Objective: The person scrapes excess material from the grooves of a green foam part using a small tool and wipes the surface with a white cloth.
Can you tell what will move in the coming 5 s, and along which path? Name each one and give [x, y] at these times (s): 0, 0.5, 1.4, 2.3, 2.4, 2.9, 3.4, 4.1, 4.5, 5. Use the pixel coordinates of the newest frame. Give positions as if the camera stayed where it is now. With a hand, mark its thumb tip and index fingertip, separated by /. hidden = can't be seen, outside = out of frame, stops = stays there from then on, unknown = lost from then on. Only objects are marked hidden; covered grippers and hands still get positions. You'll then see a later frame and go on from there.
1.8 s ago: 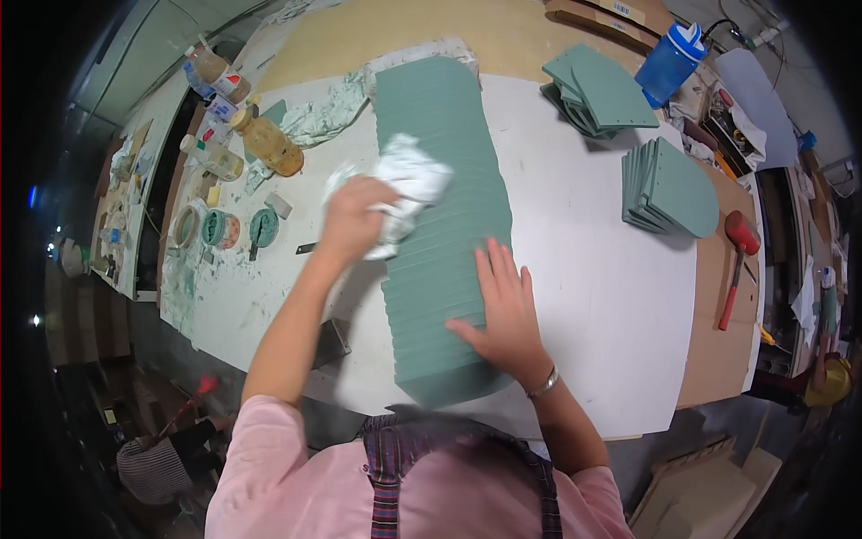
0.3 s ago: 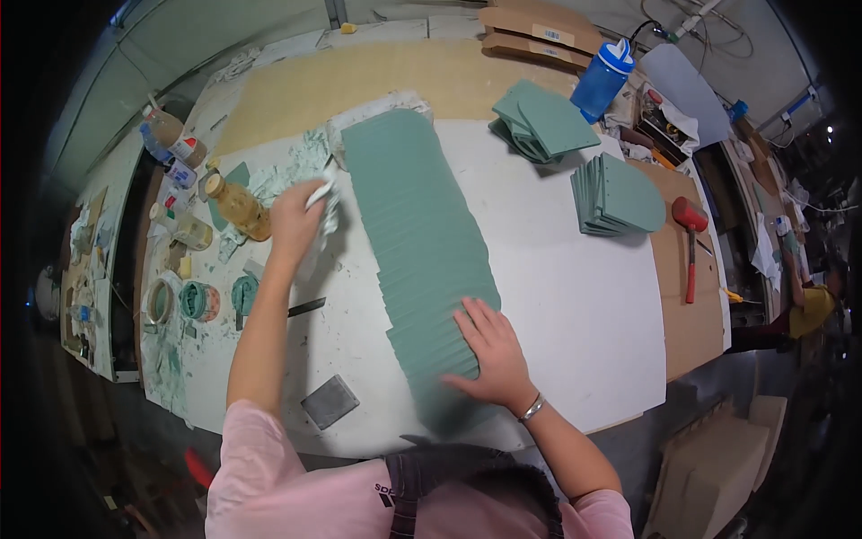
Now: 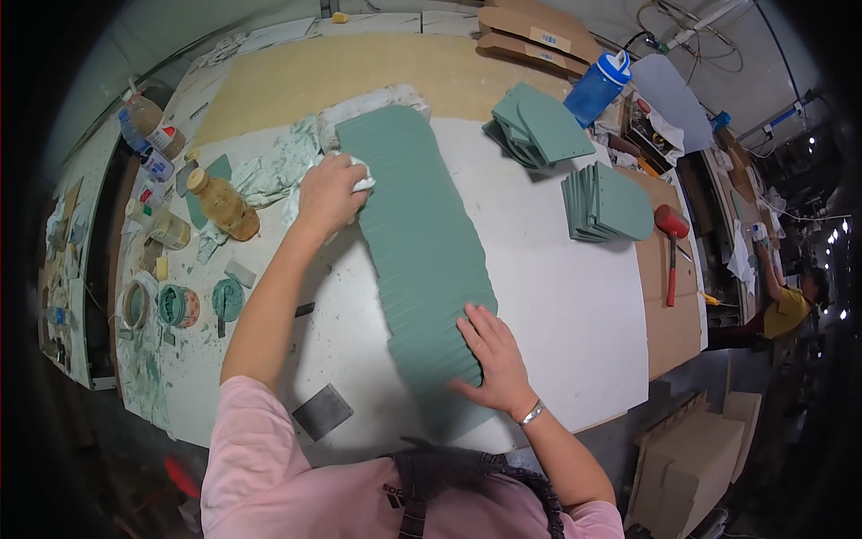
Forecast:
white wiping cloth: [330, 182] [359, 135] [331, 278] stops
small green-stained scraper blade: [222, 311] [222, 311] [222, 311] [218, 315] [219, 283] [357, 155] [371, 147] stops
left hand: [365, 190]/[362, 181] [411, 148]/[415, 137] [309, 286]/[307, 266] [214, 328]/[212, 328] [220, 297]/[221, 296] [331, 156]/[331, 160] [348, 143]/[343, 143] stops
right hand: [453, 381]/[460, 318] [448, 391]/[458, 325] [451, 398]/[460, 332] [455, 394]/[470, 326] [456, 396]/[469, 329] [452, 404]/[467, 342] stops

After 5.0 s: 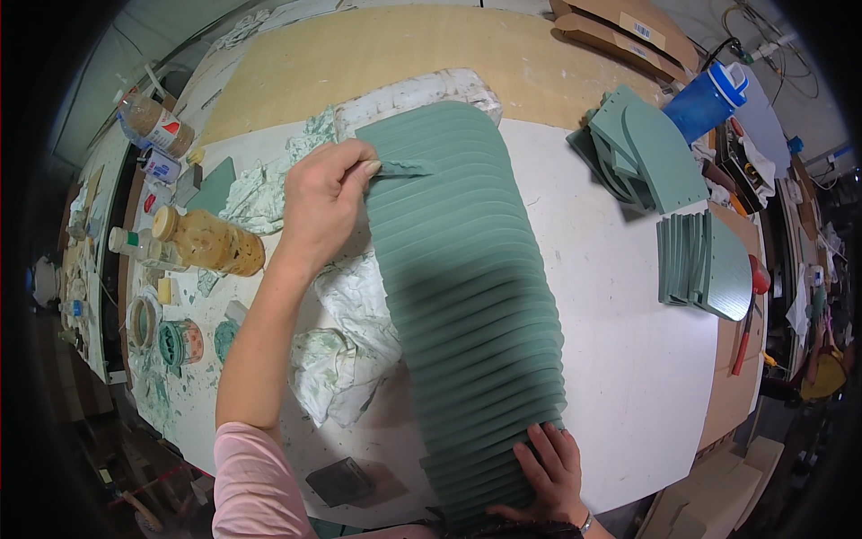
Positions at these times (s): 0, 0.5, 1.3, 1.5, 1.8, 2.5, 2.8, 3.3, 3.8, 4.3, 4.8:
small green-stained scraper blade: [400, 168] [408, 147] [443, 140] [441, 142] [435, 142] [422, 146] [435, 140] [445, 145] [421, 144] [403, 151] [419, 148]
left hand: [369, 166]/[365, 165] [369, 148]/[368, 147] [410, 134]/[404, 134] [409, 134]/[403, 134] [402, 136]/[397, 138] [392, 144]/[388, 148] [401, 136]/[396, 138] [413, 137]/[409, 132] [387, 142]/[383, 140] [371, 151]/[367, 151] [385, 146]/[383, 144]

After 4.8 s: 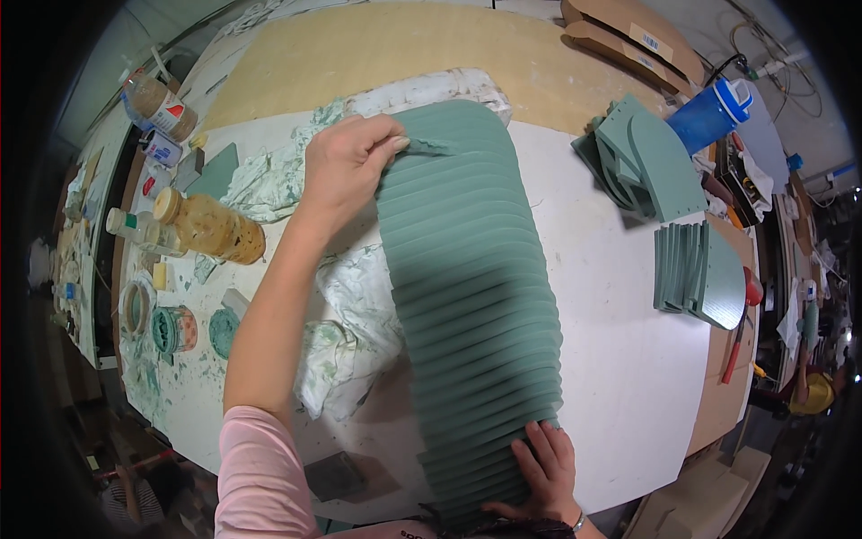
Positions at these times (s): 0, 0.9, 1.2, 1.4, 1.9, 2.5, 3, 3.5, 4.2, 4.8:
white wiping cloth: [352, 330] [352, 330] [352, 330] [352, 330] [352, 330] [352, 330] [352, 330] [352, 330] [419, 132] [442, 113]
small green-stained scraper blade: [428, 144] [380, 162] [391, 142] [395, 125] [404, 122] [354, 142] [294, 206] [214, 345] stops
left hand: [394, 140]/[392, 138] [347, 160]/[346, 164] [360, 140]/[359, 145] [366, 126]/[365, 133] [377, 119]/[374, 126] [323, 148]/[326, 156] [265, 228]/[269, 235] [211, 359]/[200, 353] [495, 145]/[500, 116] [464, 157]/[480, 134]
right hand: [481, 506]/[514, 443] [483, 503]/[517, 439] [484, 503]/[518, 442] [483, 501]/[517, 439] [483, 503]/[516, 438] [484, 502]/[520, 440] [490, 499]/[524, 436] [491, 490]/[527, 427] [479, 495]/[507, 436] unknown

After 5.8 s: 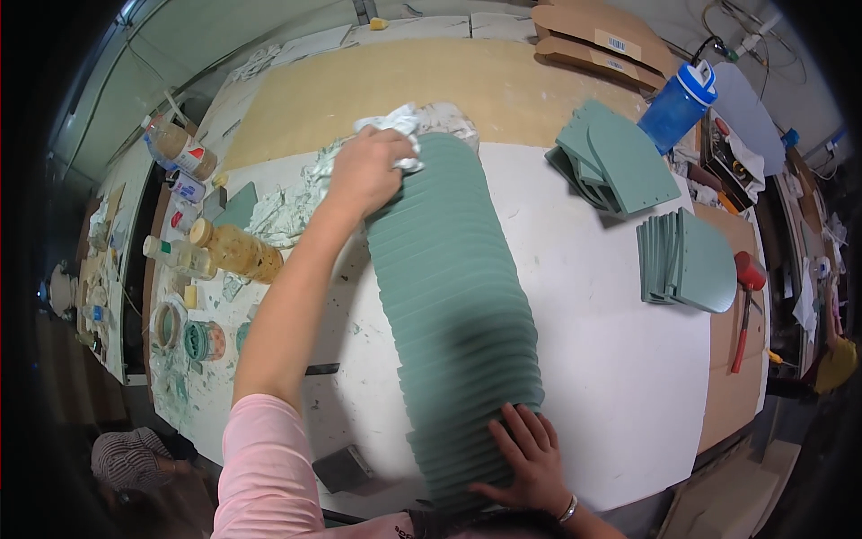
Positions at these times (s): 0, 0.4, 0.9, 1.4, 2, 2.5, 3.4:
white wiping cloth: [384, 139] [353, 152] [379, 181] [377, 183] [312, 255] [319, 297] [415, 361]
left hand: [384, 164]/[406, 154] [394, 167]/[387, 154] [384, 222]/[394, 208] [372, 224]/[388, 210] [329, 281]/[349, 262] [332, 330]/[360, 304] [396, 414]/[415, 404]

